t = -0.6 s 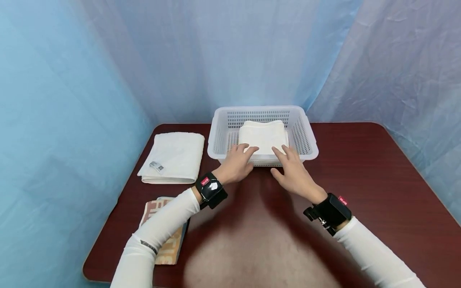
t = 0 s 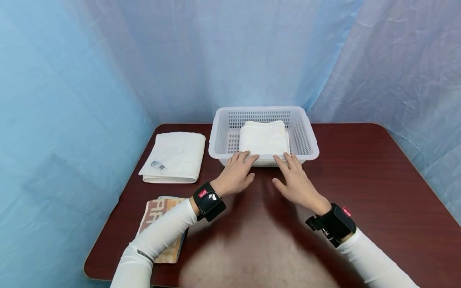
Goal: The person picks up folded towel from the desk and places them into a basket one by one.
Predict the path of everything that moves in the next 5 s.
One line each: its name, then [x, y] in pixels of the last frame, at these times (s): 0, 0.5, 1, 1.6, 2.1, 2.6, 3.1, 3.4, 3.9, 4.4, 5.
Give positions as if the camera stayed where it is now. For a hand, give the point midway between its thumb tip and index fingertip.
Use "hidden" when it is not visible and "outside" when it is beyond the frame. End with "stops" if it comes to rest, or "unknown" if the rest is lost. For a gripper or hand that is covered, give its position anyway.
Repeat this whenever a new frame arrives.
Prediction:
left hand: [257, 165] [253, 169] [247, 168] [238, 168] [233, 170] [222, 174] [209, 180] [202, 183] [193, 186] [185, 186] [176, 189]

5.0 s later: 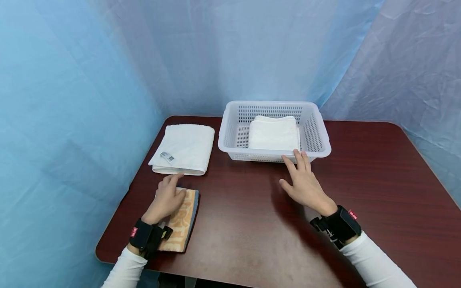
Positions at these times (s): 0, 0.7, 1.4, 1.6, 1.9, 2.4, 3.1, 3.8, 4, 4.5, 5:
orange and pink patterned towel: [174, 220] [174, 220] [174, 220] [174, 218] [173, 219] [173, 218] [174, 218] [178, 218] [180, 218] [181, 218] [193, 217]
left hand: [185, 181] [180, 185] [178, 189] [177, 191] [175, 193] [173, 194] [174, 195] [178, 195] [180, 196] [182, 196] [194, 194]

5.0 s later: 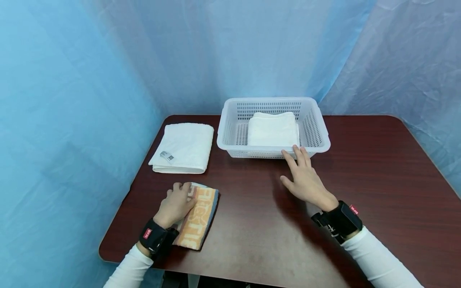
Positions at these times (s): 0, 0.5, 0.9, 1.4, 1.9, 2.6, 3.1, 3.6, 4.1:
orange and pink patterned towel: [190, 215] [198, 215] [202, 214] [206, 213] [210, 213] [213, 213] [216, 214] [221, 214] [225, 215]
left hand: [194, 192] [203, 190] [208, 190] [212, 189] [216, 189] [220, 190] [222, 190] [228, 191] [232, 191]

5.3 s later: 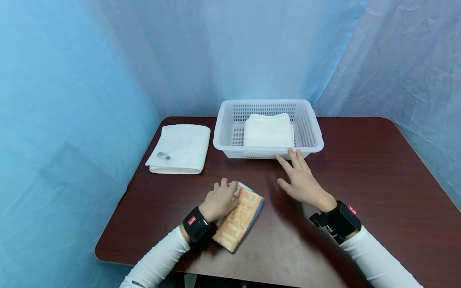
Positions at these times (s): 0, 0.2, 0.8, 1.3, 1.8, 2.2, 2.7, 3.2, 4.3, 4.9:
orange and pink patterned towel: [232, 214] [233, 214] [236, 213] [241, 214] [242, 212] [245, 211] [246, 210] [248, 210] stops
left hand: [240, 191] [240, 191] [244, 190] [249, 192] [252, 190] [254, 187] [253, 186] [251, 186] [249, 184] [253, 186]

